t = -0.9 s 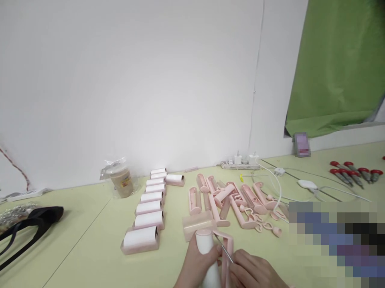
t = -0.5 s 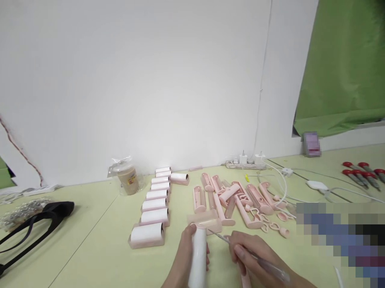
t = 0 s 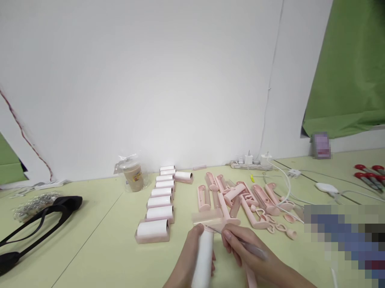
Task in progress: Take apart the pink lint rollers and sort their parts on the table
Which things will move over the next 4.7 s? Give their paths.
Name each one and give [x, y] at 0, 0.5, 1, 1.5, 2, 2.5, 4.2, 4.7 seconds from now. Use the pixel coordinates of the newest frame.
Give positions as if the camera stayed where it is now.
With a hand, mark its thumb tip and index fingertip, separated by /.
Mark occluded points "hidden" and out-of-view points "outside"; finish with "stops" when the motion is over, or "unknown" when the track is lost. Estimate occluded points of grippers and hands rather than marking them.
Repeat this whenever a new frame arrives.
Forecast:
white lint paper roll: [203, 258] [212, 260] [215, 262] [202, 251] [217, 201] [210, 195] [185, 176] [185, 176]
pink roller frame with clear handle: [250, 274] [256, 264] [256, 264] [256, 264] [256, 264] [256, 264] [256, 264] [236, 255]
thin metal prying tool: [238, 242] [226, 231] [226, 234] [224, 207] [224, 177] [244, 173] hidden hidden
round pink end cap: [208, 229] [213, 237] [217, 244] [206, 211] hidden hidden hidden hidden
left hand: [198, 224]/[215, 250] [214, 234]/[220, 240] [222, 243]/[225, 248] [209, 227]/[208, 228] [226, 197]/[220, 189] [220, 200]/[215, 191] [207, 194]/[207, 193] unknown
right hand: [225, 233]/[231, 254] [215, 241]/[214, 235] [233, 262]/[220, 242] [215, 206]/[213, 209] [214, 171]/[209, 177] [241, 154]/[226, 160] unknown

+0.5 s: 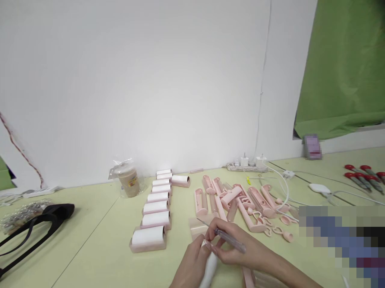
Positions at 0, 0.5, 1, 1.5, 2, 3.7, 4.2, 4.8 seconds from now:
white lint paper roll: [209, 266] [212, 269] [198, 257] [213, 205] [206, 199] [181, 180] stops
pink roller frame with clear handle: [248, 277] [248, 277] [248, 277] [248, 277] [248, 277] [248, 277] [230, 264] [214, 253]
thin metal prying tool: [223, 235] [223, 239] [220, 210] [219, 180] [238, 175] hidden hidden hidden
round pink end cap: [209, 242] [214, 249] [202, 215] hidden hidden hidden hidden hidden
left hand: [210, 238]/[217, 245] [219, 248]/[222, 253] [205, 231]/[205, 232] [222, 201]/[216, 192] [216, 203]/[211, 194] [203, 197]/[203, 197] unknown
right hand: [212, 246]/[211, 240] [231, 268]/[216, 247] [211, 209]/[210, 213] [210, 174]/[205, 180] [235, 157]/[221, 163] unknown

